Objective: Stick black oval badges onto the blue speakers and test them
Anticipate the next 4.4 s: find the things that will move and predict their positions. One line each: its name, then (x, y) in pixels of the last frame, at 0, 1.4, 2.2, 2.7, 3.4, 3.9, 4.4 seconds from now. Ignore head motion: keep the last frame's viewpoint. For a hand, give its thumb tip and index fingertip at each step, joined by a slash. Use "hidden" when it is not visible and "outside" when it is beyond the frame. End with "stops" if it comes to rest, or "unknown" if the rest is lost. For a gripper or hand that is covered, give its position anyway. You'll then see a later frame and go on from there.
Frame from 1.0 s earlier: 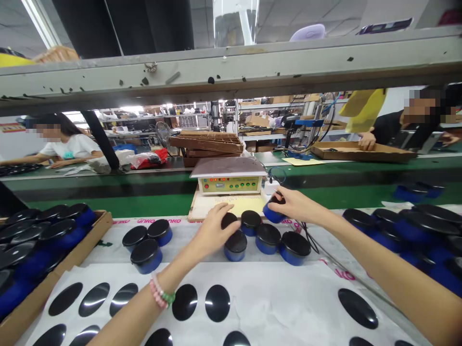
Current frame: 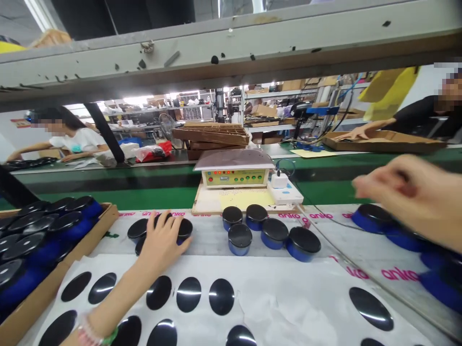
blue speaker with black top: (373, 218) (373, 218) (376, 217) (305, 225) (265, 252) (263, 252) (265, 249)
black test cable with plug: hidden (363, 242) (336, 225) (349, 211) (303, 268) (306, 269) (294, 222)
left hand: (191, 233)/(190, 219) outside/(279, 302) (209, 293)/(225, 275) (230, 264)/(240, 239) (258, 224)/(277, 227) (279, 267)/(265, 225) (268, 269)/(293, 239)

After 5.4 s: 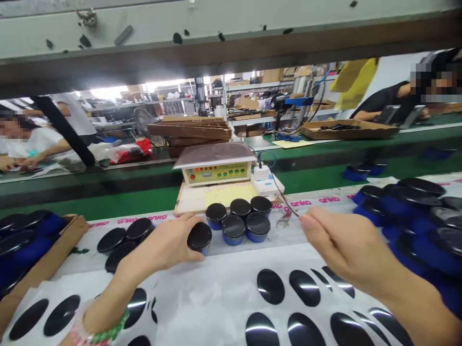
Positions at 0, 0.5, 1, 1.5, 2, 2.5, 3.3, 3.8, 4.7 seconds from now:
blue speaker with black top: hidden hidden hidden (226, 242) (211, 216) (214, 227) (211, 224) (206, 231) (228, 238)
black test cable with plug: (290, 206) (336, 230) (322, 225) (286, 210) (261, 221) (247, 229) (256, 189) (253, 194) (257, 224)
left hand: (198, 248)/(203, 223) (216, 225)/(206, 191) (224, 235)/(219, 208) (211, 212)/(254, 223) (193, 198)/(223, 199) (234, 240)/(213, 207) (210, 236)/(214, 226) (229, 267)/(207, 201) (225, 243)/(230, 212)
right hand: (289, 231)/(302, 252) (392, 197)/(416, 195) unknown

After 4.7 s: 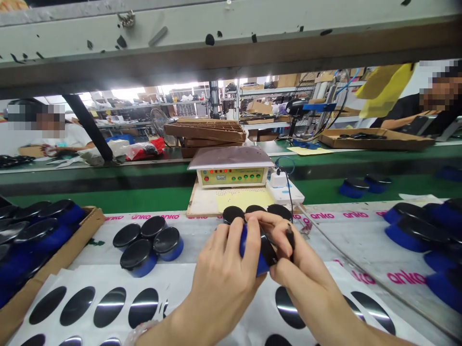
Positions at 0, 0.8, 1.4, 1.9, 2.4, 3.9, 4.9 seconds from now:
blue speaker with black top: (233, 214) (233, 214) (233, 214) (233, 214) (233, 214) (233, 214) (215, 209)
blue speaker with black top: (250, 237) (250, 237) (250, 237) (250, 237) (250, 237) (270, 253) (176, 223)
blue speaker with black top: (256, 248) (253, 247) (257, 246) (256, 247) (322, 274) (314, 267) (314, 267)
black test cable with plug: (291, 235) (287, 238) (284, 232) (281, 229) (433, 194) (293, 223) (276, 242)
left hand: (250, 252)/(259, 219) (253, 258)/(252, 212) (250, 257)/(261, 228) (253, 256)/(256, 215) (340, 321)/(327, 261) (290, 273)/(288, 222) (219, 237)/(208, 194)
right hand: (272, 262)/(267, 243) (255, 246)/(271, 246) (269, 260)/(265, 239) (261, 245)/(266, 236) outside (263, 236)/(272, 237) (215, 216)/(220, 207)

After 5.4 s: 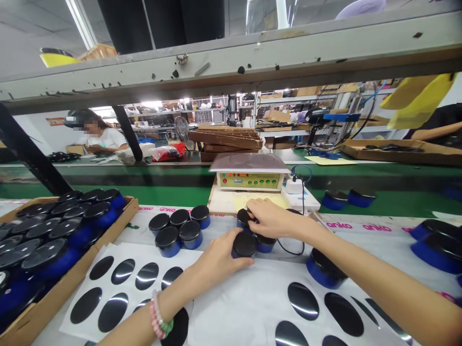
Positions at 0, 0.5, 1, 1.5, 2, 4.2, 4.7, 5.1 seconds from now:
blue speaker with black top: (265, 241) (267, 238) (277, 258) (164, 229) hidden hidden (144, 242) (144, 242)
blue speaker with black top: (244, 246) (246, 244) (255, 244) (264, 243) stops
black test cable with plug: (292, 253) (298, 268) (307, 204) (307, 234) (336, 233) (367, 244) (347, 248) (343, 252)
left hand: (252, 264)/(247, 232) (253, 262)/(248, 230) (290, 275)/(278, 226) (180, 227)/(164, 209) unknown
right hand: (250, 225)/(251, 222) (266, 246)/(270, 240) (276, 255)/(282, 249) (304, 211)/(310, 217) (334, 220)/(356, 223) (398, 202)/(416, 197) (298, 217)/(301, 214) (291, 222)/(296, 219)

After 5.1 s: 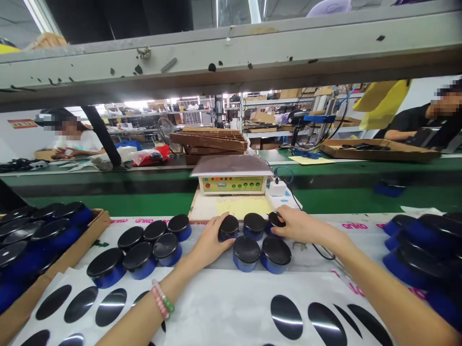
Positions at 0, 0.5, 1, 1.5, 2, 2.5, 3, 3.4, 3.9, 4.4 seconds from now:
blue speaker with black top: (228, 228) (229, 229) (229, 230) (228, 230) (227, 228) (227, 228) (227, 228) (227, 228) (256, 249) (257, 251)
blue speaker with black top: (253, 226) (253, 226) (254, 225) (258, 217) (262, 225) stops
blue speaker with black top: (246, 253) (246, 253) (246, 253) (246, 253) (246, 246) (241, 242) (211, 231) (202, 238) (190, 247) (190, 247)
blue speaker with black top: (276, 254) (276, 254) (276, 254) (276, 254) (276, 254) (276, 254) (276, 254) (273, 256) (281, 255) (288, 255)
black test cable with plug: (325, 256) (325, 256) (301, 210) (301, 213) (315, 231) (286, 206) (277, 209) (309, 274) (306, 278) (344, 254)
left hand: (232, 239)/(231, 213) (233, 242)/(232, 215) (233, 242)/(231, 215) (232, 239)/(232, 213) (256, 271)/(248, 232) (240, 253)/(245, 218) (212, 246)/(213, 227) (217, 250)/(218, 220) (257, 268)/(262, 236) (237, 287)/(242, 269)
right hand: (275, 226)/(279, 223) (279, 228)/(282, 226) (263, 227)/(267, 224) (252, 222)/(262, 220) (259, 229)/(263, 228) (241, 234)/(254, 238) (255, 211)/(260, 210) (269, 243)/(278, 239) (278, 251)/(277, 239) (318, 200)/(338, 212)

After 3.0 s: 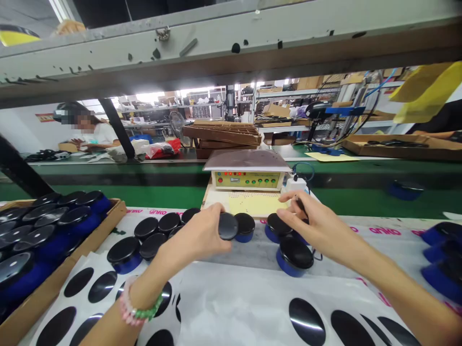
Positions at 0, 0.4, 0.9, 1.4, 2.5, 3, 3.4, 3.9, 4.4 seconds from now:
blue speaker with black top: (244, 227) (244, 227) (276, 249) (277, 252) (284, 257) (282, 258) (281, 258) (281, 258) (282, 250)
blue speaker with black top: (314, 226) (314, 226) (314, 226) (314, 226) (314, 226) (314, 226) (314, 226) (306, 229) (309, 248)
blue speaker with black top: (227, 227) (216, 234) (203, 242) stops
blue speaker with black top: (295, 256) (296, 259) (304, 258) (314, 259) (319, 258) (290, 242) (245, 216) (212, 221) (212, 221)
black test cable with plug: (302, 209) (336, 282) (331, 284) (376, 263) (324, 249) (325, 239) (312, 211) (343, 278) (363, 288)
left hand: (228, 243)/(228, 223) (231, 246)/(232, 215) (274, 268)/(280, 236) (256, 288)/(260, 269) (293, 280)/(286, 234) (303, 273)/(292, 213) (247, 231)/(247, 197) (251, 248)/(247, 220) (278, 268)/(273, 236)
right hand: (277, 209)/(281, 208) (289, 243)/(298, 241) (297, 253)/(296, 240) (347, 201)/(370, 216) (313, 255)/(329, 261) (290, 243)/(288, 231) (286, 213)/(288, 201) (307, 238)/(311, 232) (310, 251)/(310, 242)

